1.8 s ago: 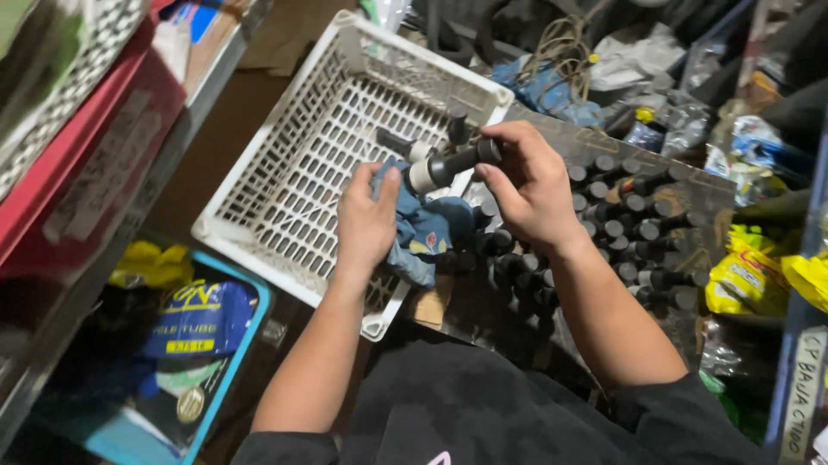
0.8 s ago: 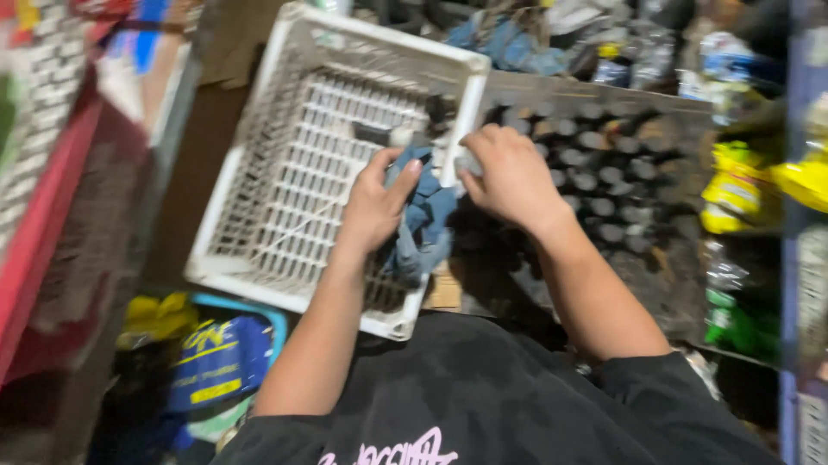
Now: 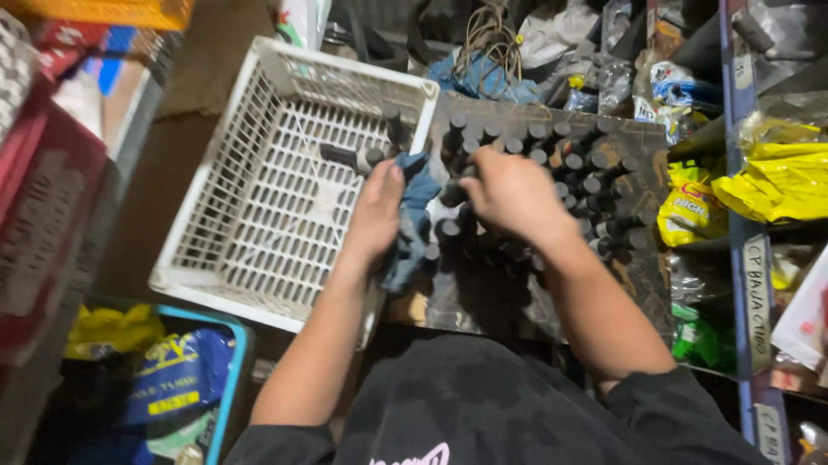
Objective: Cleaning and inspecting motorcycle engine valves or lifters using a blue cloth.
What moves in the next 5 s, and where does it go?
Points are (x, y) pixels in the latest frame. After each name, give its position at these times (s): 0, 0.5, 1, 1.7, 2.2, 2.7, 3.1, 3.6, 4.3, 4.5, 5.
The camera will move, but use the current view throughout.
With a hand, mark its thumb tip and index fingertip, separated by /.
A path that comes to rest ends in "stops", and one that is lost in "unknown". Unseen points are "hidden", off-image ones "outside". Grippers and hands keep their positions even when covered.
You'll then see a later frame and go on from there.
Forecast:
blue cloth: (411, 222) (500, 185) (527, 176) (488, 218) (488, 223) (506, 227) (502, 220) (489, 223) (496, 224) (493, 225) (488, 234)
small black bottle with label: (455, 194) (533, 178) (556, 177) (524, 177) (517, 181) (532, 177) (529, 179) (527, 175) (538, 181) (532, 179) (534, 188)
left hand: (399, 169)/(405, 163) (491, 195)/(502, 173) (526, 183)/(534, 178) (497, 154)/(502, 164) (485, 141)/(487, 172) (497, 148)/(505, 176) (501, 148)/(501, 175) (495, 147)/(499, 176) (505, 154)/(507, 176) (504, 149)/(506, 170) (509, 154)/(510, 173)
right hand: (472, 188)/(482, 169) (557, 183)/(556, 158) (580, 175)/(574, 145) (563, 175)/(578, 167) (556, 194)/(568, 163) (583, 186)/(591, 159) (587, 174)/(581, 196) (577, 188)/(580, 157) (590, 183)/(588, 152) (579, 181)/(583, 157) (598, 184)/(575, 205)

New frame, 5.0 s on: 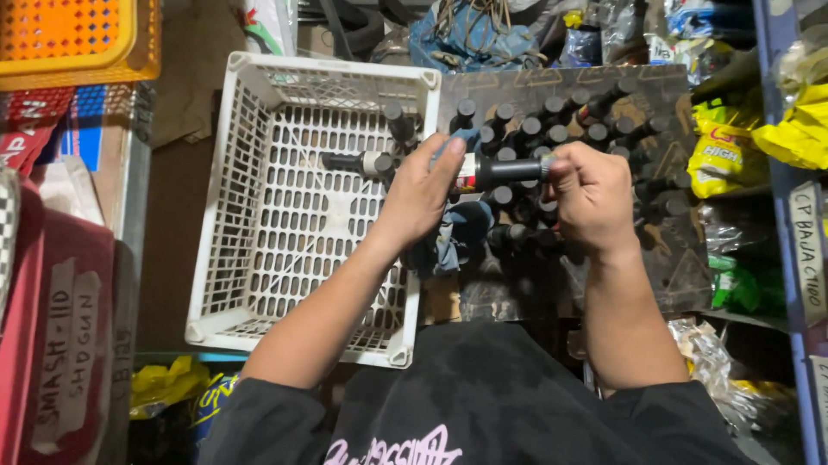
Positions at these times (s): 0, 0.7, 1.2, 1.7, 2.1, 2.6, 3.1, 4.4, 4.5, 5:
blue cloth: (455, 226) (424, 263) (376, 284) (409, 253) (422, 226) (438, 211) (444, 175) (481, 196) (474, 185) (496, 195)
small black bottle with label: (497, 171) (443, 195) (374, 216) hidden hidden hidden (380, 194) stops
small black bottle with label: hidden hidden hidden hidden hidden (455, 186) (473, 163) (533, 144) (535, 143) (535, 153)
left hand: (462, 143)/(470, 160) (391, 194)/(415, 212) (335, 225)/(344, 227) (403, 194)/(407, 196) (433, 165)/(434, 166) (455, 149)/(454, 153) (421, 118)/(447, 116) (474, 161)/(498, 102) (461, 179)/(498, 113) (500, 168)/(497, 121)
right hand: (556, 160)/(542, 181) (485, 189)/(482, 161) (384, 213)/(372, 191) (432, 213)/(432, 195) (446, 212)/(449, 212) (448, 215)/(454, 209) (495, 169)/(491, 152) (572, 137)/(577, 123) (571, 136)/(574, 125) (569, 150)/(569, 139)

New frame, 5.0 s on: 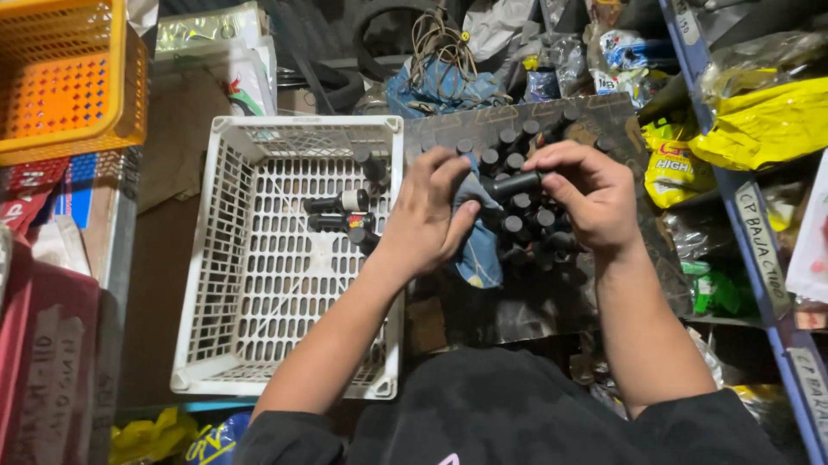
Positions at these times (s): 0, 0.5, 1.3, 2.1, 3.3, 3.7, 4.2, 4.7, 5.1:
blue cloth: (475, 230) (478, 260) (453, 267) (454, 254) (471, 234) (479, 245) (469, 245) (480, 232) (481, 232)
small black bottle with label: (508, 186) (516, 183) (501, 195) (485, 201) (501, 194) (500, 186) (498, 193) (508, 190) (510, 196)
left hand: (476, 203)/(467, 160) (488, 234)/(483, 181) (479, 236)/(472, 197) (458, 215)/(456, 205) (483, 209)/(466, 187) (485, 211)/(464, 187) (478, 206)/(466, 189) (486, 197)/(472, 181) (498, 211)/(483, 180)
right hand: (541, 179)/(540, 168) (545, 185)/(533, 160) (527, 188)/(523, 178) (508, 206)/(507, 186) (532, 169)/(542, 194) (527, 167)/(531, 180) (524, 182)/(525, 186) (530, 193)/(532, 174) (534, 170)/(534, 179)

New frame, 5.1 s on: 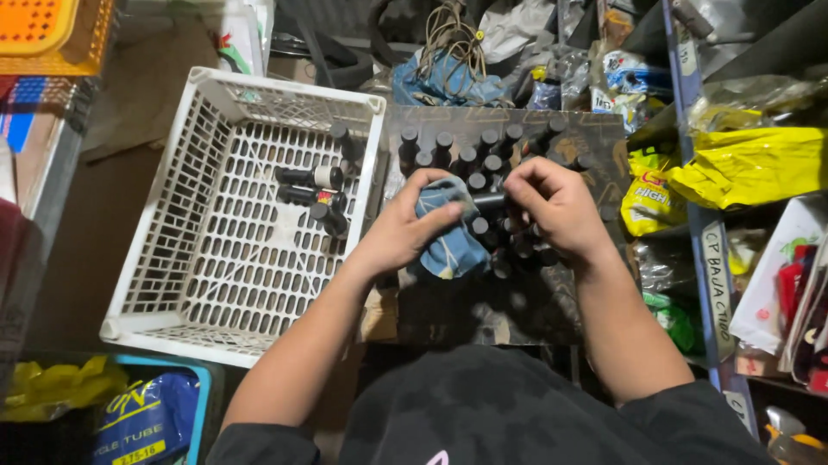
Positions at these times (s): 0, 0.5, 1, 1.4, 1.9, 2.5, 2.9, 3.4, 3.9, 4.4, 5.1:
blue cloth: (449, 232) (333, 270) (295, 269) (351, 259) (391, 243) (406, 231) (446, 224) (498, 215) (461, 211) (438, 219) (493, 214)
small black bottle with label: (484, 203) (357, 217) (316, 226) hidden hidden hidden (315, 257) stops
small black bottle with label: hidden hidden hidden hidden hidden (445, 200) (482, 181) (524, 171) (479, 174) (475, 193) (526, 188)
left hand: (468, 214)/(459, 183) (342, 238)/(337, 229) (294, 237)/(288, 223) (352, 231)/(345, 214) (411, 217)/(407, 193) (414, 214)/(431, 174) (435, 205)/(429, 150) (486, 253)/(478, 194) (440, 243)/(443, 187) (411, 241)/(424, 190) (473, 244)/(471, 192)
right hand: (510, 182)/(510, 190) (381, 206)/(380, 195) (338, 246)/(323, 236) (396, 258)/(379, 237) (408, 255)/(413, 252) (476, 220)/(454, 178) (484, 190)/(488, 162) (521, 179)/(520, 150) (487, 177)/(496, 187) (496, 208)/(479, 189) (526, 181)/(513, 180)

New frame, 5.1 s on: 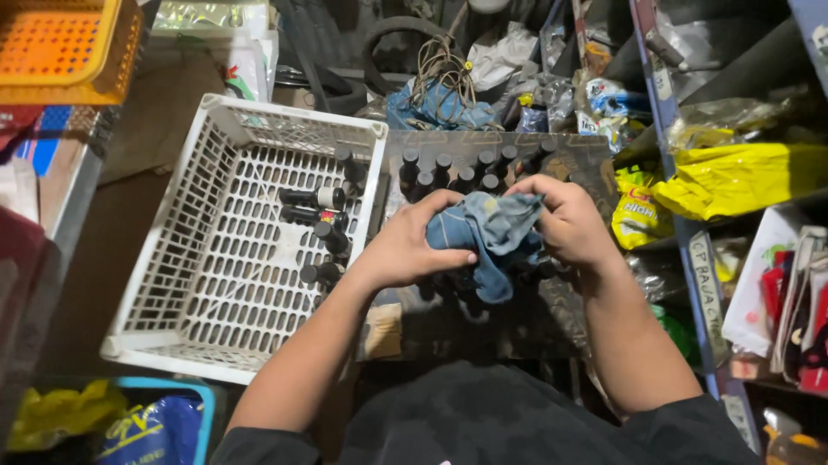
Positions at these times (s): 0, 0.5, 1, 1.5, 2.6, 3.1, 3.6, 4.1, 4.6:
blue cloth: (489, 232) (470, 231) (455, 235) (478, 243) (454, 238) (481, 236) (469, 230) (475, 228) (435, 212)
small black bottle with label: (520, 207) (506, 204) (493, 212) (517, 217) (494, 214) (519, 201) (506, 195) (511, 197) (474, 186)
left hand: (470, 263)/(467, 212) (457, 258)/(457, 216) (437, 254)/(443, 214) (457, 272)/(460, 221) (433, 262)/(439, 217) (462, 257)/(462, 217) (457, 250)/(450, 214) (451, 239)/(445, 207) (416, 220)/(397, 212)
right hand: (520, 200)/(507, 200) (504, 212)/(499, 197) (481, 226)/(485, 194) (515, 217)/(511, 215) (483, 227)/(485, 198) (512, 220)/(512, 196) (498, 216)/(496, 191) (507, 210)/(513, 183) (481, 210)/(480, 180)

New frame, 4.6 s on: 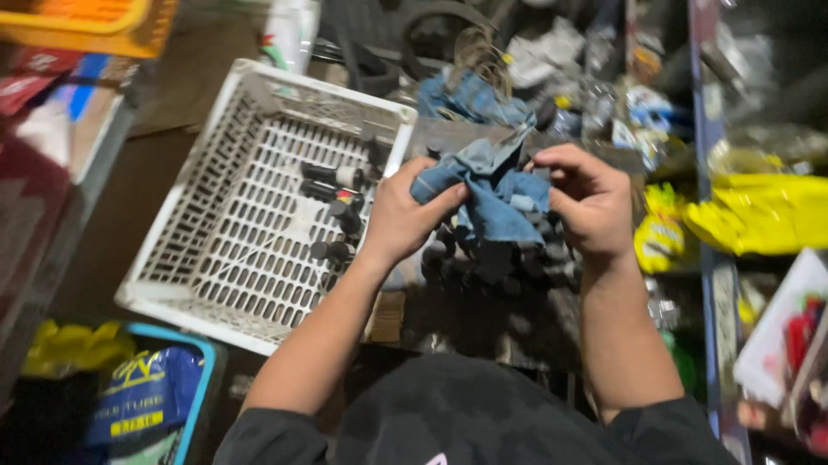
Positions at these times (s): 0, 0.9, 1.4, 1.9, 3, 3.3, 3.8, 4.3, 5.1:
blue cloth: (485, 187) (262, 208) (314, 203) (438, 207) (511, 202) (511, 197) (510, 190) (505, 201) (518, 209)
small black bottle with label: (528, 168) (322, 206) stops
small black bottle with label: hidden hidden hidden hidden (541, 198) (544, 192) (538, 193) (535, 205) (572, 212)
left hand: (465, 191)/(446, 182) (276, 207)/(267, 209) (324, 205)/(319, 197) (444, 222)/(436, 205) (476, 238)/(486, 174) (485, 236)/(500, 198) (476, 232)/(498, 189) (470, 244)/(494, 201) (469, 247)/(500, 206)
right hand: (533, 192)/(536, 162) (301, 204)/(303, 197) (344, 210)/(350, 201) (435, 244)/(437, 241) (540, 215)/(535, 183) (548, 201)/(543, 179) (540, 207)/(546, 198) (544, 219)/(546, 203) (570, 223)/(571, 202)

